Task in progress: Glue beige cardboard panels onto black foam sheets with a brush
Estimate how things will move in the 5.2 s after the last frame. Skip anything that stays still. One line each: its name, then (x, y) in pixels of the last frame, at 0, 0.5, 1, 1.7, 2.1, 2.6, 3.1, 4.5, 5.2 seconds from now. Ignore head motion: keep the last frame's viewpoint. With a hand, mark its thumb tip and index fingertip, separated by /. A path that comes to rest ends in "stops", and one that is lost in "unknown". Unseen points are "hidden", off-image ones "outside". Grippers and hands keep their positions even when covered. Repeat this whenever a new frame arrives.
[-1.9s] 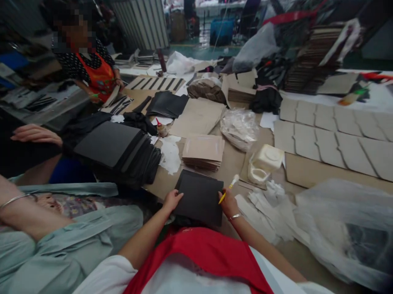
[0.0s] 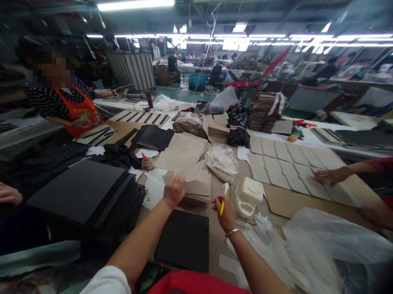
yellow-handled glue brush: (223, 200) (218, 210) (219, 239) (214, 234) (214, 235) (214, 234) (213, 232) (221, 238) (217, 234)
beige cardboard panel: (189, 172) (182, 205) (187, 239) (184, 233) stops
left hand: (182, 186)/(185, 185) (176, 223)/(172, 216) (163, 241)/(163, 245) (164, 233)/(161, 240) (165, 233)/(161, 241) (165, 233)/(161, 241) (164, 233)/(161, 239) (180, 251)/(181, 229) (182, 256)/(185, 245)
right hand: (216, 199)/(218, 200) (207, 214)/(212, 211) (211, 243)/(213, 241) (206, 237)/(208, 235) (207, 239)/(208, 236) (206, 238)/(207, 236) (205, 237)/(208, 233) (214, 237)/(216, 235) (214, 229)/(212, 223)

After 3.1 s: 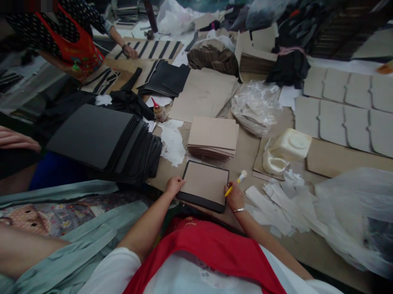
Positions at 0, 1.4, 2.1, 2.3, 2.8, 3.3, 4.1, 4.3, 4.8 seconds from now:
yellow-handled glue brush: (235, 184) (244, 190) (242, 187) (217, 170) (226, 173) (242, 188) (255, 218) (253, 214) (251, 208)
white paper strip: hidden hidden hidden hidden hidden hidden (244, 209) (242, 207) (233, 205)
left hand: (185, 181)/(182, 185) (201, 196)/(201, 179) (202, 200)/(205, 191) (202, 198)/(206, 190) (201, 198)/(205, 191) (202, 198)/(206, 191) (205, 198)/(205, 191) (214, 202)/(217, 195) (230, 201)/(226, 204)
right hand: (226, 187)/(228, 184) (237, 189)/(238, 187) (241, 183)/(237, 177) (214, 167)/(212, 168) (223, 170)/(221, 172) (236, 184)/(232, 182) (251, 218)/(249, 214) (251, 213)/(246, 211) (239, 211)/(242, 204)

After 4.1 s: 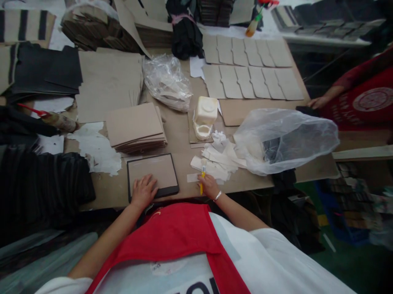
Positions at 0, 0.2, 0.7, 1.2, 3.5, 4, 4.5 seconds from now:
yellow-handled glue brush: (202, 180) (200, 177) (191, 175) (175, 154) (259, 232) (306, 221) (322, 218)
white paper strip: (194, 177) (192, 176) (181, 179) (156, 163) (157, 158) stops
left hand: (156, 188)/(156, 181) (164, 187)/(166, 179) (172, 179)/(172, 183) (134, 166)/(134, 172) unknown
right hand: (199, 181)/(197, 179) (199, 178)/(195, 178) (183, 183)/(184, 175) (167, 158)/(171, 154) (250, 224)/(253, 223) (314, 223)/(317, 223) (319, 216)/(318, 206)

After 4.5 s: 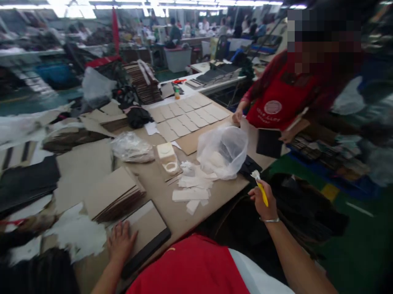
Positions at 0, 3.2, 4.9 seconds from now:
yellow-handled glue brush: (260, 188) (119, 217) (105, 240)
left hand: (134, 232)/(128, 223) outside unknown
right hand: (256, 188)/(256, 181) (114, 231)/(113, 222) (98, 255)/(90, 250)

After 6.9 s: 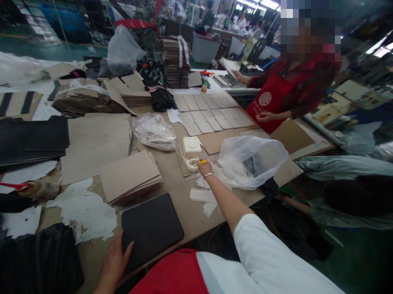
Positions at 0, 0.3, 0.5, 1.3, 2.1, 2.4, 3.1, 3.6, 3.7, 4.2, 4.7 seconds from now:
yellow-handled glue brush: (199, 163) (197, 166) (198, 174) (207, 166) (117, 178) (113, 163) (163, 169) (169, 170) (168, 170) (156, 167) (183, 183)
beige cardboard panel: (129, 175) (129, 175) (129, 175) (129, 175) (129, 175) (129, 175) (129, 175) (133, 173) (132, 172) (87, 163) (143, 192)
left hand: (132, 242)/(127, 230) (128, 233)/(125, 223) (137, 199)/(135, 188) (142, 164)/(139, 155) (145, 195)/(144, 184) (146, 195)/(145, 183) (141, 187)/(140, 178) (140, 185)/(139, 182) (138, 184)/(138, 183) (77, 186)/(70, 191) (100, 217)/(101, 214)
right hand: (199, 160)/(198, 162) (196, 167)/(195, 167) (198, 176)/(196, 174) (203, 163)/(203, 165) (108, 180)/(115, 180) (107, 164)/(112, 166) (158, 166)/(161, 168) (164, 172)/(163, 166) (161, 174)/(159, 169) (146, 173)/(148, 171) (174, 190)/(177, 185)

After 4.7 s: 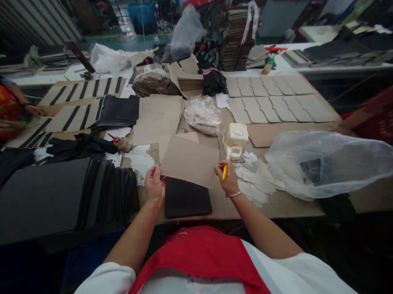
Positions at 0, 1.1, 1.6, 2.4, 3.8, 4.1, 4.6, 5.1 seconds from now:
yellow-handled glue brush: (226, 163) (212, 182) (211, 183) (209, 181) (208, 177) (195, 180) (213, 183) (239, 191)
beige cardboard panel: (190, 161) (187, 190) stops
left hand: (161, 168)/(160, 167) (166, 198)/(167, 200) (167, 199)/(166, 201) (165, 199)/(166, 201) (184, 200)/(185, 193) stops
right hand: (216, 168)/(219, 164) (205, 186)/(206, 185) (206, 187)/(206, 184) (205, 186)/(205, 183) (206, 176)/(205, 177) (191, 179)/(189, 180) (209, 183)/(206, 181) (237, 193)/(233, 191)

